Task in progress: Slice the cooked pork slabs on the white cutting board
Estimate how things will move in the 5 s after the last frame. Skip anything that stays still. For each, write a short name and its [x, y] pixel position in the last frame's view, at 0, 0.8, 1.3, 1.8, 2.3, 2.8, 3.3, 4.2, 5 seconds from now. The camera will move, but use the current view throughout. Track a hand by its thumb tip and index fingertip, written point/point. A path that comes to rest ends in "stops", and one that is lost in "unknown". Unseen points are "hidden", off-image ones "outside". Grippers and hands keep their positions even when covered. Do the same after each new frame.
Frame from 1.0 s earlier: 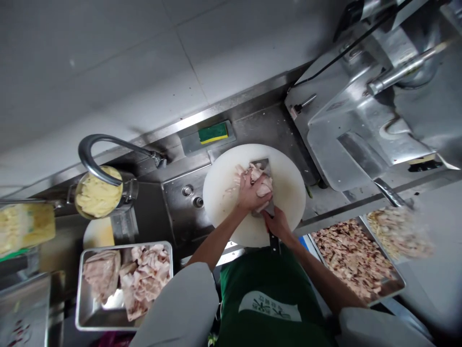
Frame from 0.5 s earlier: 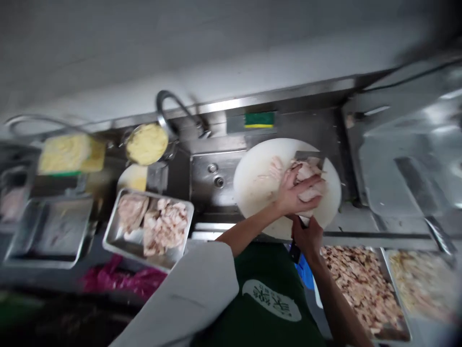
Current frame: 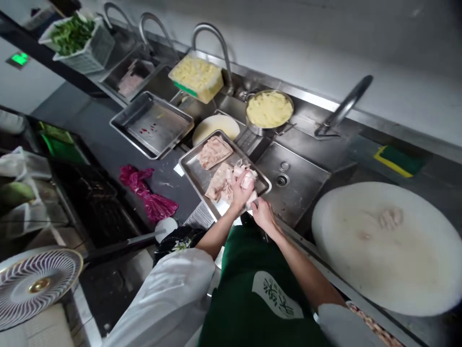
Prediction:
steel cleaver with black handle: [250, 196] [232, 181] [385, 249] [376, 243] [369, 238] [251, 193] [262, 191] [254, 189] [251, 188]
few leftover pork slices: [390, 219] [390, 219] [388, 220] [387, 221] [365, 221] hidden hidden hidden hidden
long cooked pork slab: [219, 181] [219, 181] [219, 181] [219, 181] [219, 181] [219, 181] [219, 182] [219, 184] [208, 173]
left hand: [253, 182]/[249, 172] [231, 182]/[229, 169] [281, 188]/[283, 180] [405, 233]/[405, 226] [377, 230]/[378, 213] [224, 174]/[219, 166] unknown
right hand: [255, 204]/[255, 205] [235, 197]/[237, 198] [375, 270]/[368, 281] unknown

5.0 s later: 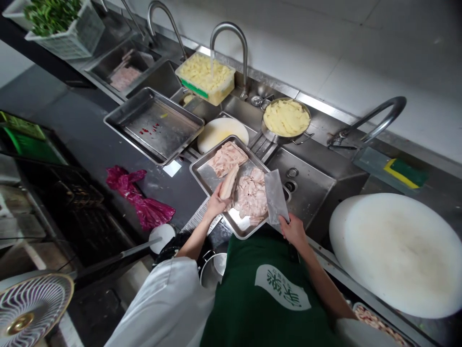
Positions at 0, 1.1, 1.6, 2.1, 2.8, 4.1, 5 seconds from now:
steel cleaver with black handle: [276, 199] [396, 254] [437, 271] [446, 270] [432, 252] outside [456, 274]
long cooked pork slab: [229, 182] [330, 205] [406, 247] [413, 250] [414, 242] [378, 238] [440, 243]
left hand: [232, 199]/[223, 182] [349, 222]/[330, 206] [432, 264]/[395, 243] [437, 245]/[405, 222] [433, 243]/[405, 222] [395, 238]/[365, 212] [461, 247]/[429, 213]
right hand: [279, 216]/[281, 222] [396, 283]/[393, 287] [441, 307]/[428, 295] outside/[446, 311] [449, 300]/[426, 282] outside/[452, 299] outside/[448, 311]

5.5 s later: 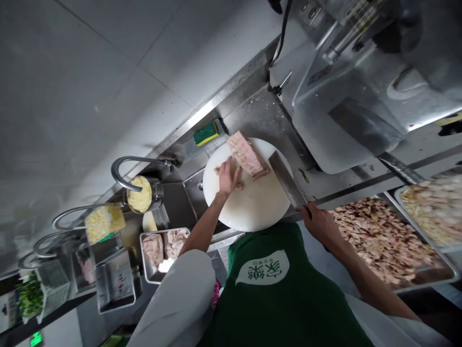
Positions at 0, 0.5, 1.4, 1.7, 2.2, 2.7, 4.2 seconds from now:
steel cleaver with black handle: [287, 182] [265, 199] [240, 207] [236, 205] [234, 201] [234, 201] [250, 215]
thin strip of pork trimming: [230, 177] [228, 206] [227, 205] [229, 201] [228, 202] [227, 203] [231, 203]
left hand: [239, 166]/[231, 159] [235, 206]/[232, 200] [240, 209]/[242, 206] stops
right hand: [303, 208]/[303, 211] [293, 222]/[295, 222] [266, 229]/[264, 228] [263, 228]/[262, 226] [256, 225]/[258, 222] [251, 222]/[257, 222] [265, 239]/[269, 242]

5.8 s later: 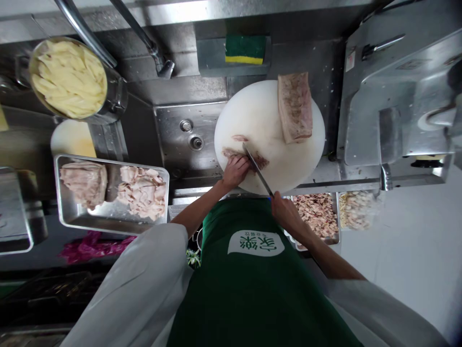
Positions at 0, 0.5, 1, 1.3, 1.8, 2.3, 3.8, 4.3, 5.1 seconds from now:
steel cleaver with black handle: [259, 172] [254, 167] [251, 164] [256, 170] [254, 168] [255, 158] [257, 170] [255, 165] [246, 155]
thin strip of pork trimming: [245, 158] [244, 158] [246, 159] [249, 159] [250, 159] [253, 159] [257, 160] stops
left hand: [248, 167]/[252, 164] [247, 167]/[251, 164] [246, 167]/[250, 164] [245, 166]/[249, 164] [243, 163]/[244, 161] [237, 159]/[236, 154] [249, 166]/[251, 164] stops
right hand: [272, 198]/[273, 201] [270, 194]/[271, 197] [268, 192]/[270, 193] [276, 197]/[278, 199] [276, 195]/[276, 197] [272, 183]/[273, 183] [279, 198]/[276, 198] [277, 193]/[275, 193] [270, 182]/[268, 182]

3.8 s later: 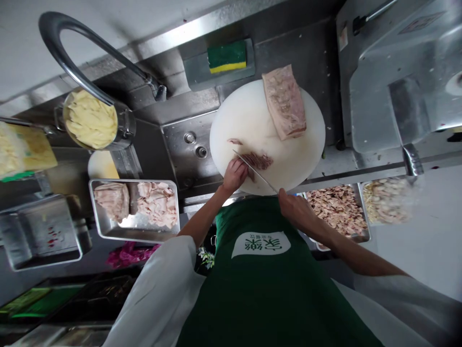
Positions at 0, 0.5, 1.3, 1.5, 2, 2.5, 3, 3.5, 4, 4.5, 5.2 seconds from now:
steel cleaver with black handle: [256, 172] [253, 167] [241, 159] [253, 170] [252, 168] [250, 166] [238, 151] [233, 151] [282, 152] [258, 174] [298, 182]
small pork scrap: [235, 142] [235, 142] [235, 142] [235, 142] [235, 142] [235, 142] [235, 142] [235, 142] [233, 141] [228, 168] hidden
left hand: [247, 168]/[249, 166] [247, 169]/[249, 165] [246, 170]/[249, 167] [246, 170]/[249, 167] [248, 173]/[249, 170] [247, 173]/[249, 170] [244, 172]/[246, 169] [245, 172]/[248, 170] [234, 144]/[238, 142] [233, 170]/[229, 166] [255, 165]/[248, 151]
right hand: [280, 197]/[278, 198] [278, 193]/[277, 193] [268, 183]/[267, 182] [276, 193]/[278, 194] [277, 194]/[279, 195] [271, 188]/[274, 189] [255, 174]/[257, 174] [254, 176]/[256, 177] [292, 183]/[294, 187] [278, 201]/[279, 204] [304, 208]/[313, 218]

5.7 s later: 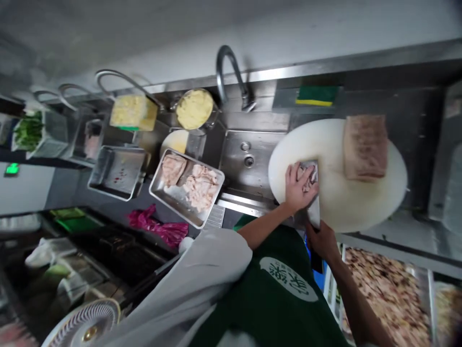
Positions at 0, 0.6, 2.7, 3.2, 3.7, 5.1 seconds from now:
steel cleaver with black handle: [313, 198] [218, 186] [353, 229] [418, 266] [379, 207] [332, 185]
long cooked pork slab: [365, 147] [365, 147] [365, 147] [356, 146] [302, 182] [320, 193]
thin strip of pork trimming: [305, 177] [183, 189] hidden hidden hidden hidden
left hand: [316, 183]/[310, 168] [197, 188]/[190, 184] [264, 152]/[263, 148] [371, 164]/[357, 130] [316, 196]/[297, 174] [325, 201]/[302, 183]
right hand: [304, 221]/[307, 228] [229, 203]/[234, 207] [364, 268]/[359, 272] [412, 301]/[401, 304] [391, 247]/[383, 249] [346, 220]/[340, 221]

